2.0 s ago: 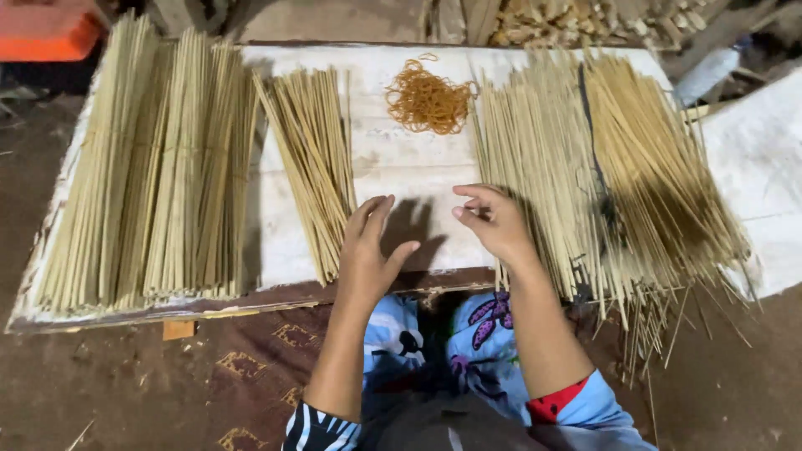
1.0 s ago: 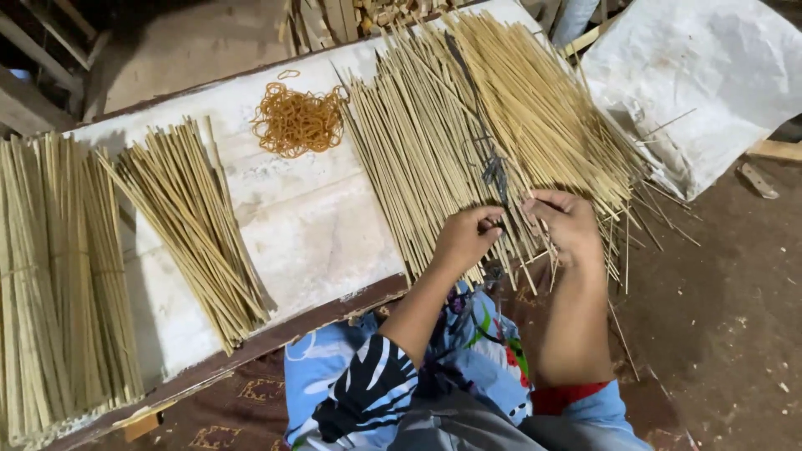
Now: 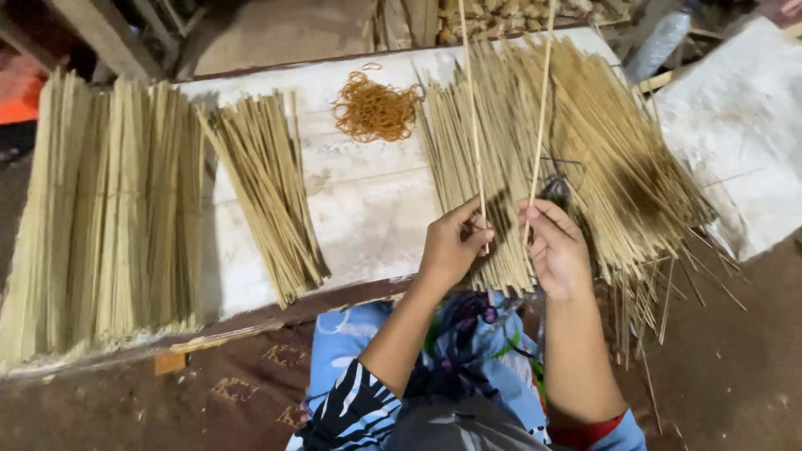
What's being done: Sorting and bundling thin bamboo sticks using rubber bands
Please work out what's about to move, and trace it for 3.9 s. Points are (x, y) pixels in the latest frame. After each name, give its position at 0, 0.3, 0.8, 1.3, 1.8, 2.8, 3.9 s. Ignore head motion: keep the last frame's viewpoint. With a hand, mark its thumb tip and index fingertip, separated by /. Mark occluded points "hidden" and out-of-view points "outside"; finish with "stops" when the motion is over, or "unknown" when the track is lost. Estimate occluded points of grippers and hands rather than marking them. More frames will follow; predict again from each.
single bamboo stick: (474, 125) (269, 163) hidden hidden hidden hidden hidden
single bamboo stick: (541, 119) (311, 168) hidden hidden hidden hidden hidden
left hand: (487, 235)/(480, 200) (338, 265)/(310, 232) (281, 274)/(260, 259) (490, 246)/(492, 228) (555, 232)/(561, 216) (569, 236)/(567, 209) (592, 244)/(575, 218)
right hand: (534, 210)/(527, 204) (350, 253)/(348, 230) (317, 255)/(306, 230) (572, 207)/(588, 192) (582, 259)/(580, 252) (628, 265)/(625, 256) outside

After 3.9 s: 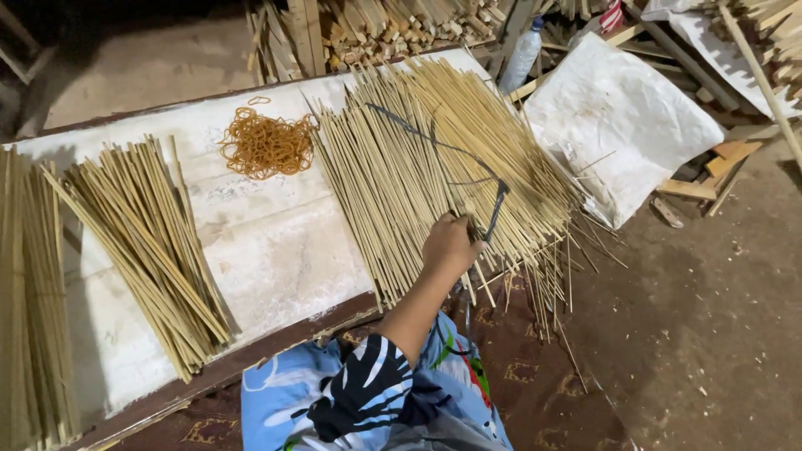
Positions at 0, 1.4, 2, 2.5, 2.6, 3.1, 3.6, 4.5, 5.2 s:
dark tying strap: (499, 185) (499, 185) (499, 185) (486, 166) (482, 151) (483, 168) (494, 181) stops
single bamboo stick: hidden hidden hidden (458, 145) (462, 155) (381, 137) (105, 285) hidden hidden
single bamboo stick: hidden hidden (453, 211) (463, 145) (466, 144) (430, 133) (167, 297) (154, 274) (154, 274)
left hand: (484, 243)/(467, 222) (158, 332)/(116, 315) (406, 254)/(407, 238) (462, 233)/(452, 215) (467, 229)/(454, 209) (400, 233)/(388, 211) (166, 330)/(140, 317) (451, 231)/(451, 217) (449, 232)/(439, 207)
right hand: (793, 363)/(791, 359) (213, 347)/(191, 322) (454, 229)/(465, 219) (464, 194)/(464, 183) (463, 188)/(463, 175) (425, 183)/(434, 159) (204, 314)/(180, 292) (462, 211)/(461, 203) (450, 175)/(452, 168)

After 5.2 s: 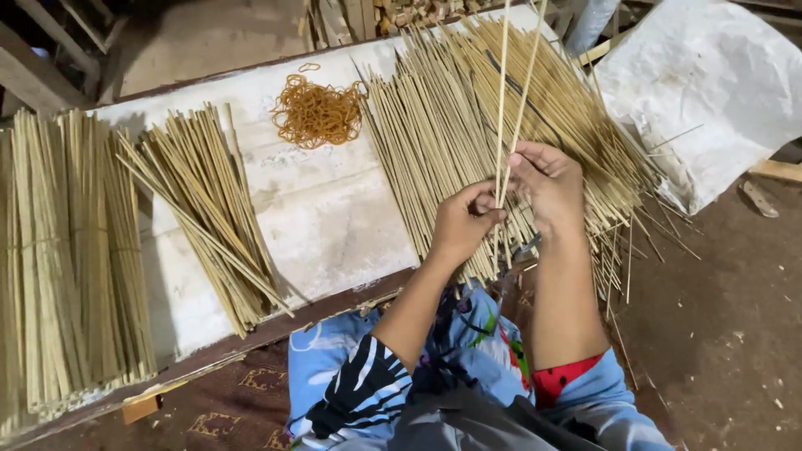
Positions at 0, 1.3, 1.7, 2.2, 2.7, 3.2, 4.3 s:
single bamboo stick: hidden hidden hidden (502, 96) (242, 153) hidden hidden
left hand: (506, 218)/(497, 190) (397, 226)/(386, 207) (503, 224)/(504, 210) (487, 218)/(492, 195) (272, 258)/(259, 240) (232, 279)/(214, 272) (507, 219)/(507, 198)
right hand: (513, 156)/(517, 147) (456, 178)/(460, 160) (519, 191)/(519, 180) (507, 184)/(511, 173) (318, 252)/(312, 230) (306, 266)/(297, 252) (512, 214)/(515, 204)

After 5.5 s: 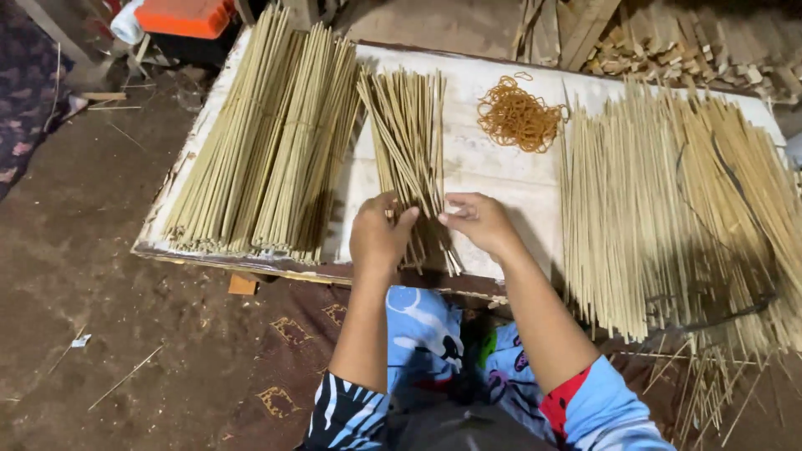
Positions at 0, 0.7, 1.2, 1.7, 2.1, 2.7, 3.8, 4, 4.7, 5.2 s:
bunch of thin bamboo sticks: (407, 160) (399, 169) (406, 172) (414, 173) (426, 47) (387, 71) (433, 98) (381, 87) (268, 130) (247, 242)
left hand: (415, 211)/(392, 197) (370, 193)/(366, 198) (389, 223)/(387, 209) (392, 225)/(390, 213) (440, 105)/(380, 64) (427, 106)/(385, 73) (450, 159)/(438, 129) (427, 153)/(414, 138) (373, 151)/(355, 148) (313, 234)/(293, 224)
right hand: (445, 221)/(451, 198) (394, 196)/(419, 186) (409, 186)/(422, 174) (404, 200)/(425, 180) (401, 127)/(427, 85) (392, 190)/(407, 142) (394, 215)/(402, 187) (399, 225)/(405, 196) (505, 195)/(450, 179) (493, 204)/(468, 195)

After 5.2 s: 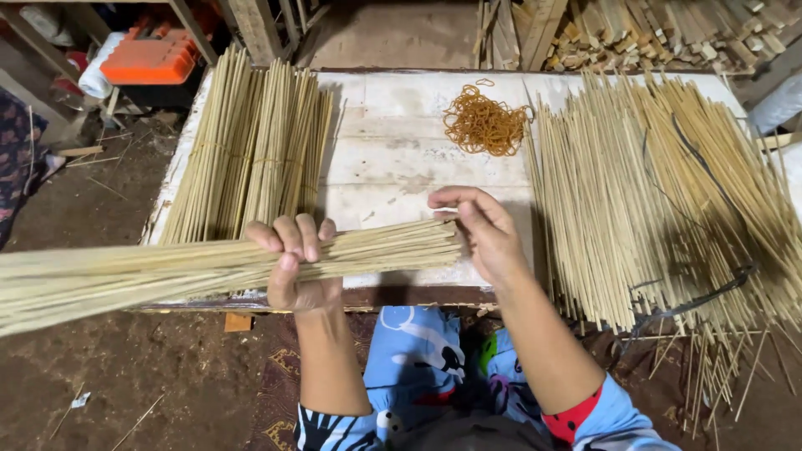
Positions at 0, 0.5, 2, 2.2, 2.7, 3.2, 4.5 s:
bunch of thin bamboo sticks: (219, 271) (212, 264) (232, 287) (228, 283) (241, 295) (228, 297) (237, 290)
left hand: (290, 253)/(268, 246) (302, 254)/(279, 243) (276, 259)/(259, 261) (273, 254)/(264, 258) (286, 265)/(269, 270) (277, 259)/(263, 267) (286, 260)/(272, 267)
right hand: (467, 202)/(442, 195) (449, 229)/(451, 228) (532, 212)/(462, 161) (480, 221)/(435, 179) (455, 225)/(433, 202) (435, 243)/(440, 233) (461, 264)/(446, 191)

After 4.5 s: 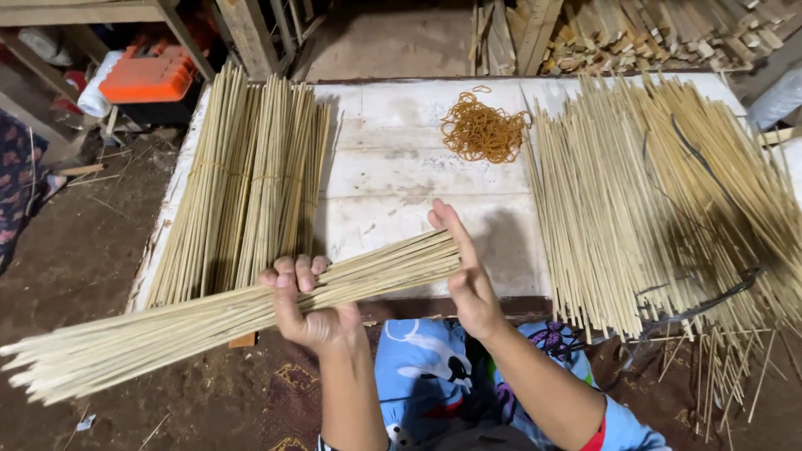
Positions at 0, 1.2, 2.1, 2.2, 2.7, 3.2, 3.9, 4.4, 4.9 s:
bunch of thin bamboo sticks: (238, 311) (209, 336) (195, 332) (201, 327) (215, 327) (218, 330) (243, 320) (265, 356) (252, 373)
orange rubber band: hidden (512, 138) (451, 198) (438, 213) (414, 256) (414, 270) (417, 267) (424, 355) (422, 375)
left hand: (287, 277)/(272, 285) (296, 289)/(279, 297) (263, 280)/(246, 293) (260, 281)/(243, 292) (253, 292)/(235, 300) (234, 305)/(221, 312) (236, 302)/(227, 310) (195, 355)/(188, 343) (178, 393)/(171, 373)
right hand: (462, 278)/(445, 203) (511, 147)/(507, 141) (450, 203)/(460, 180) (441, 228)/(450, 209) (415, 288)/(403, 234) (408, 298)/(409, 238) (407, 292)/(426, 229) (467, 249)/(456, 317) (461, 314)/(448, 276)

